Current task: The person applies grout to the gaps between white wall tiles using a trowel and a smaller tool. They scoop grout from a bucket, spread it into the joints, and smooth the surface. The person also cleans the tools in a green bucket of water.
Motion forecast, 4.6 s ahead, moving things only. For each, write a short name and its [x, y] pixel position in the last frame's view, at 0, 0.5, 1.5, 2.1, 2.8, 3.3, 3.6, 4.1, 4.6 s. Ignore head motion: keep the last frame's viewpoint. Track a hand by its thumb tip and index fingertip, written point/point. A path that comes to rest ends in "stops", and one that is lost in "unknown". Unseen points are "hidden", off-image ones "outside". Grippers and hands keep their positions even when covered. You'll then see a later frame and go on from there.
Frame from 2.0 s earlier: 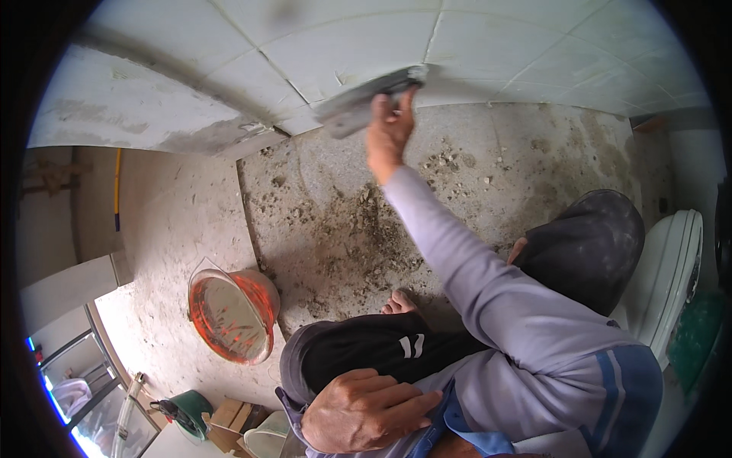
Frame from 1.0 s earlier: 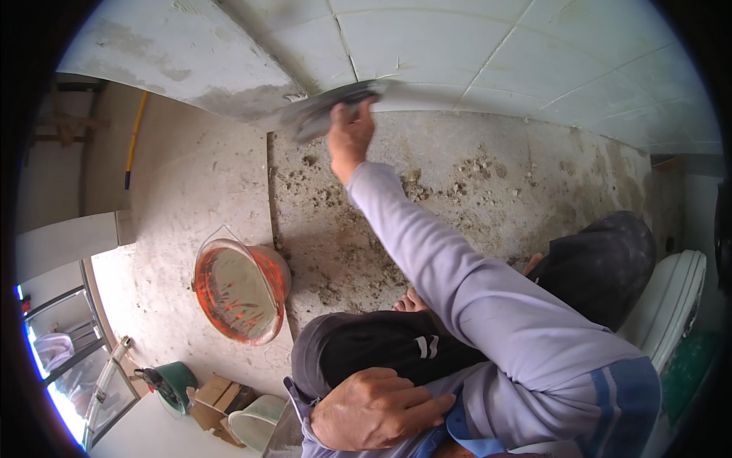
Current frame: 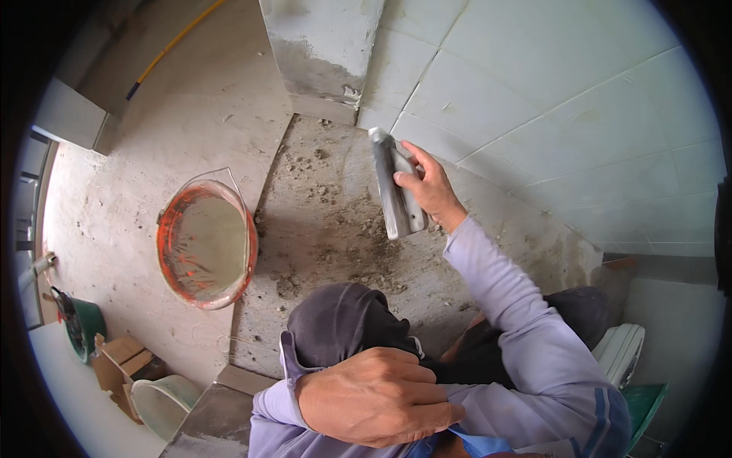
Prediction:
gray rectangular grout float: [396, 183] [489, 82] [495, 148] [439, 111] [370, 154] [202, 227] [194, 258] [209, 244] [173, 275]
left hand: [442, 426]/[461, 409] [441, 428]/[462, 411] [440, 431]/[460, 418] [433, 426]/[435, 414] [344, 198]/[363, 189] [194, 265]/[201, 225] [167, 261]/[177, 258] [190, 240]/[200, 240] [162, 302]/[166, 280]
right hand: [404, 167]/[400, 149] [464, 95]/[459, 79] [464, 151]/[466, 144] [421, 126]/[417, 117] [401, 132]/[351, 94] [370, 162]/[356, 152] [479, 239]/[459, 228] [491, 244]/[476, 235] [488, 246]/[472, 234]

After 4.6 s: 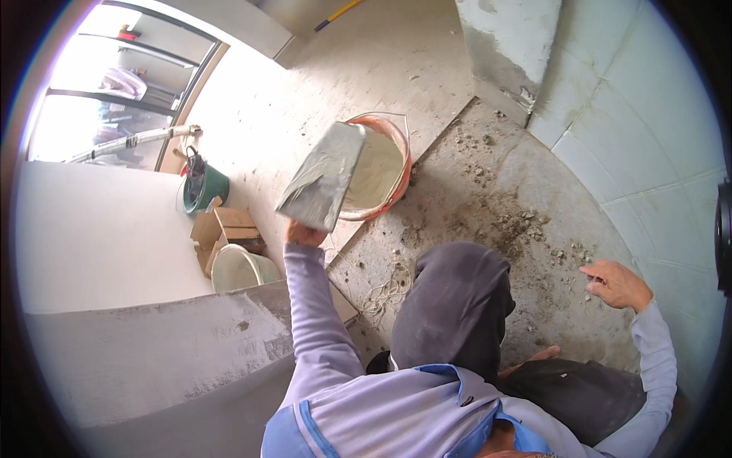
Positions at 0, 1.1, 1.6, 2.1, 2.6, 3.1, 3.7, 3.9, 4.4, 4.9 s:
gray rectangular grout float: [323, 176] [581, 174] [577, 176] [570, 179] [576, 178] [573, 171] [578, 171] [597, 197] [593, 183] [586, 179]
left hand: [301, 192]/[314, 177] [584, 192]/[569, 186] [580, 187]/[554, 162] [570, 196]/[549, 162] [579, 199]/[559, 165] [571, 186]/[549, 154] [581, 188]/[559, 156] [589, 208]/[572, 167] [596, 202]/[571, 156] [586, 196]/[565, 153]
right hand: [592, 288]/[585, 271] [622, 332]/[619, 312] [620, 333]/[617, 312] [623, 334]/[620, 312] [625, 333]/[621, 313] stops

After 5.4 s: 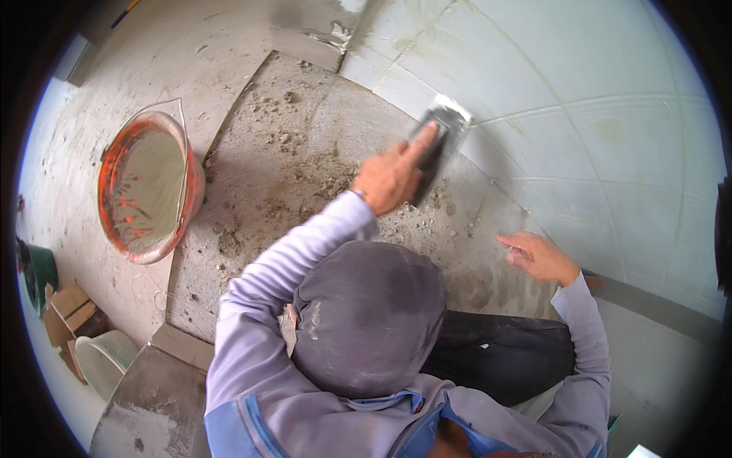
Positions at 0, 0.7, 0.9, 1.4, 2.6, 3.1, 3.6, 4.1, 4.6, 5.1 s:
gray rectangular grout float: [437, 147] [414, 155] [408, 160] [362, 107] [444, 106] [498, 111] [491, 73] [494, 37] [373, 137] [386, 103]
left hand: [416, 176]/[427, 127] [400, 172]/[404, 159] [386, 177]/[403, 176] [315, 223]/[338, 234] [398, 417]/[430, 387] [381, 428]/[409, 401] [376, 431]/[392, 411] [378, 435]/[393, 418] [366, 439]/[394, 421] [362, 432]/[406, 409]
right hand: [513, 259]/[502, 241] [447, 225]/[433, 221] [425, 168]/[397, 163] [376, 111]/[381, 111] [432, 118]/[426, 109] [473, 124]/[475, 118] [473, 82]/[475, 77] [470, 43]/[472, 37] [382, 136]/[382, 123] [386, 106]/[398, 102]

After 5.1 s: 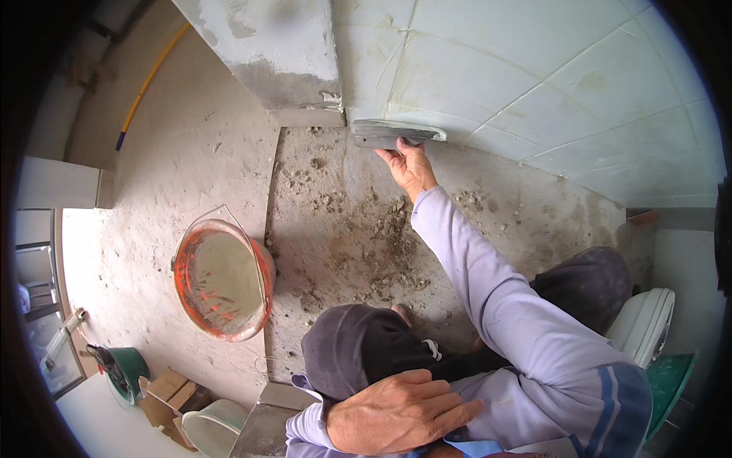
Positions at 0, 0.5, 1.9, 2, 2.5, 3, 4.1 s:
gray rectangular grout float: [398, 134] [484, 71] [493, 154] [494, 160] [534, 121] [626, 124] [713, 198]
left hand: [448, 424]/[480, 398] [447, 431]/[480, 410] [427, 387]/[454, 342] [425, 391]/[441, 342] [419, 390]/[427, 346] [412, 384]/[423, 348] [608, 142]/[622, 123]
right hand: [399, 137]/[408, 128] [492, 82]/[493, 57] [503, 156]/[506, 147] [503, 161]/[507, 155] [542, 122]/[545, 119] [634, 139]/[639, 123] unknown

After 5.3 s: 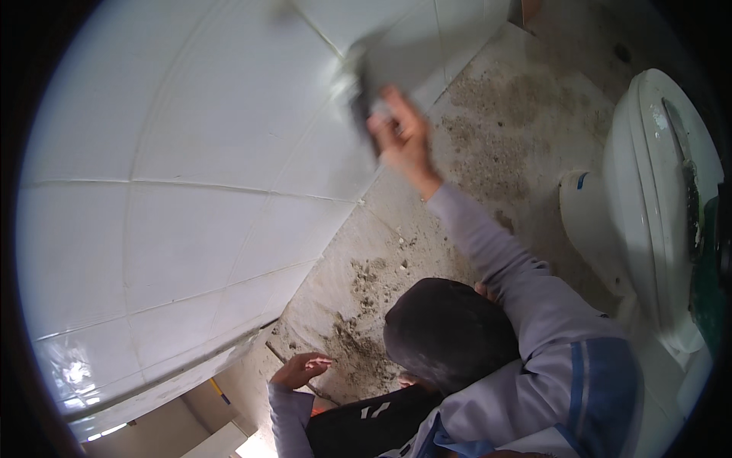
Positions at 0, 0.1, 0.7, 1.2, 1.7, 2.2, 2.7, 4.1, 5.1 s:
gray rectangular grout float: [359, 97] [301, 199] [339, 214] [450, 80] [176, 12] hidden hidden [64, 379] hidden
left hand: [325, 367]/[331, 362] [332, 360]/[337, 356] [328, 349]/[334, 347] [321, 341]/[326, 340] [353, 310]/[358, 309] [231, 402]/[222, 366] [172, 457]/[163, 438] outside outside
right hand: [371, 119]/[382, 87] [323, 214]/[313, 187] [352, 205]/[346, 183] [466, 72]/[457, 68] [194, 4]/outside unknown

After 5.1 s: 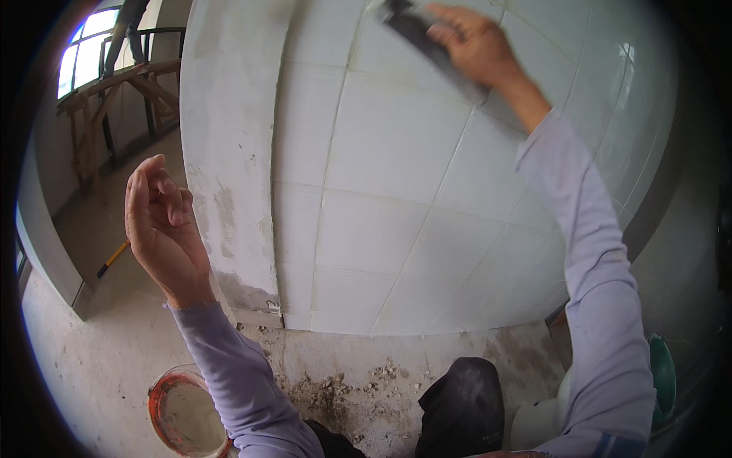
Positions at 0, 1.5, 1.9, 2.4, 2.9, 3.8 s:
gray rectangular grout float: [429, 48] [344, 276] [220, 262] [203, 263] [194, 323] [146, 456]
small putty knife with green-black handle: [608, 369] [608, 369] [608, 369] [605, 361] [464, 383] [257, 398]
left hand: [135, 181]/[155, 154] [334, 319]/[368, 313] [229, 301]/[227, 274] [179, 289]/[203, 267] [178, 368]/[194, 331] [170, 456]/[151, 454]
right hand: [433, 29]/[431, 11] [360, 275]/[337, 278] [486, 344]/[474, 322] [603, 374]/[603, 365] [495, 379]/[490, 368] [257, 402]/[254, 386]

